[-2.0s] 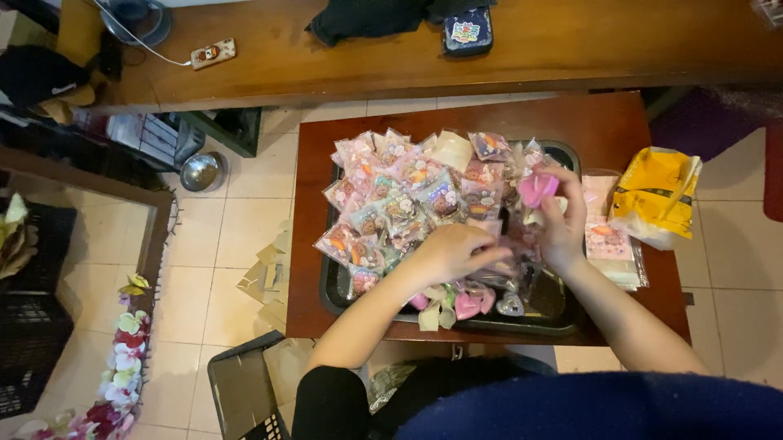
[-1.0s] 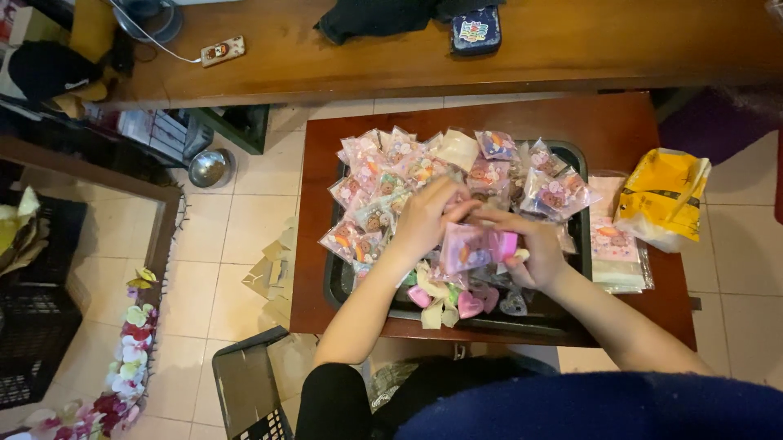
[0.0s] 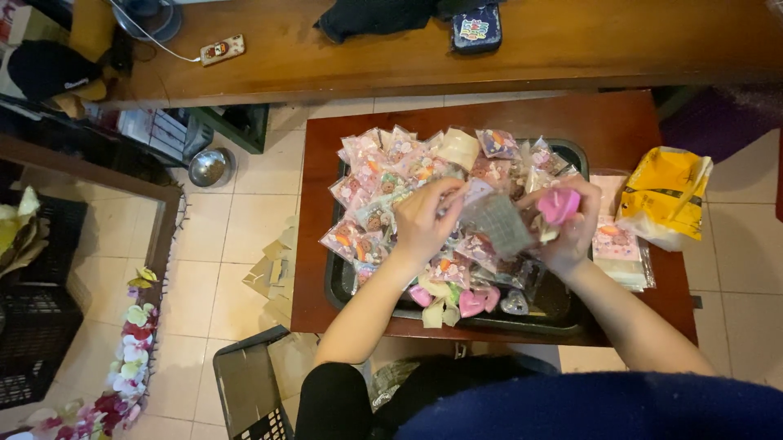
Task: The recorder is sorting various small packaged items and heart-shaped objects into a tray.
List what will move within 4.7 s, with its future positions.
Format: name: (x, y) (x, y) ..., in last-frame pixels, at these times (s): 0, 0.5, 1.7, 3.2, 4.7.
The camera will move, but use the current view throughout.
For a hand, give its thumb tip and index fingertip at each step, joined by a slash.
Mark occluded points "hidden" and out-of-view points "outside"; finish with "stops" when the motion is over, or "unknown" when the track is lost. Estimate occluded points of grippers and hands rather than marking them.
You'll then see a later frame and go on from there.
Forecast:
pink heart-shaped piece: (558, 204) (496, 204) (485, 217) (497, 207) (498, 203)
cream-colored small piece: (548, 232) (510, 216) (496, 227) (519, 216) (529, 218)
packet with grey-green piece: (495, 220) (473, 198) (447, 199) hidden hidden
left hand: (462, 194)/(457, 183) (470, 197)/(464, 165) (394, 167)/(393, 150) (468, 203)/(469, 193) (475, 210)/(475, 197)
right hand: (574, 219)/(560, 190) (498, 211)/(498, 191) (485, 225)/(490, 207) (501, 222)/(513, 206) (509, 220)/(515, 206)

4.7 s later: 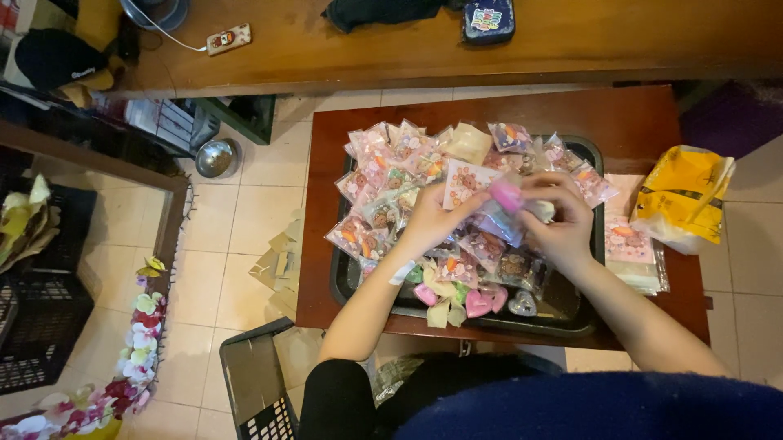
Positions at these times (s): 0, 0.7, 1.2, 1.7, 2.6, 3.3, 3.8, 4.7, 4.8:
pink heart-shaped piece: (507, 194) (512, 197) (499, 202) (502, 200) (493, 218) (505, 199) stops
clear pink printed bag: (471, 189) (478, 195) (471, 198) (469, 195) (471, 213) (493, 182) stops
left hand: (482, 201)/(483, 187) (492, 214)/(489, 197) (494, 226)/(493, 200) (494, 219)/(493, 195) (499, 244)/(508, 208) (489, 216)/(475, 169) (487, 210)/(478, 186) (490, 210)/(463, 160) (492, 211)/(467, 161)
right hand: (517, 212)/(524, 197) (506, 217)/(540, 191) (504, 226)/(505, 187) (517, 213)/(516, 191) (505, 225)/(495, 206) (514, 215)/(520, 190) (509, 219)/(526, 200) (522, 205)/(530, 201) (523, 204)/(531, 204)

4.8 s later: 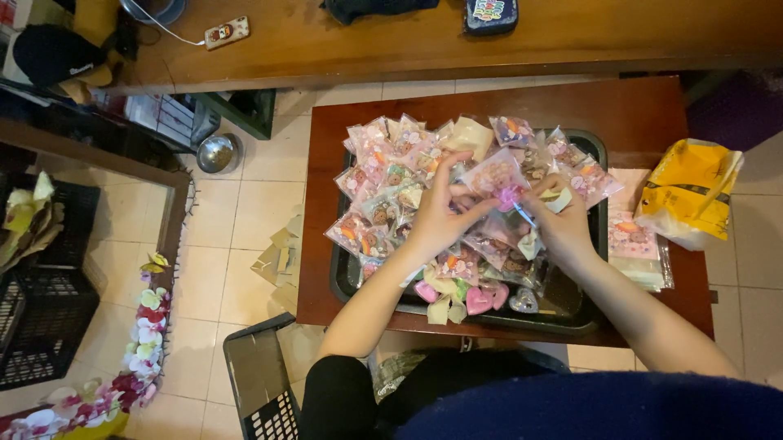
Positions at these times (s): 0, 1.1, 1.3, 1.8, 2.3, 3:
pink heart-shaped piece: (509, 197) (507, 194) (503, 195) (482, 183) (492, 189) (499, 204)
clear pink printed bag: (495, 178) (489, 183) (486, 186) (473, 185) (483, 192) (500, 208)
left hand: (494, 206)/(469, 155) (491, 205)/(471, 170) (495, 207)/(481, 171) (489, 205)/(473, 173) (486, 203)/(486, 176) (481, 195)/(478, 191)
right hand: (526, 198)/(534, 198) (512, 214)/(523, 198) (519, 204)/(525, 198) (532, 191)/(529, 183) (522, 205)/(523, 192) (527, 197)/(544, 176)

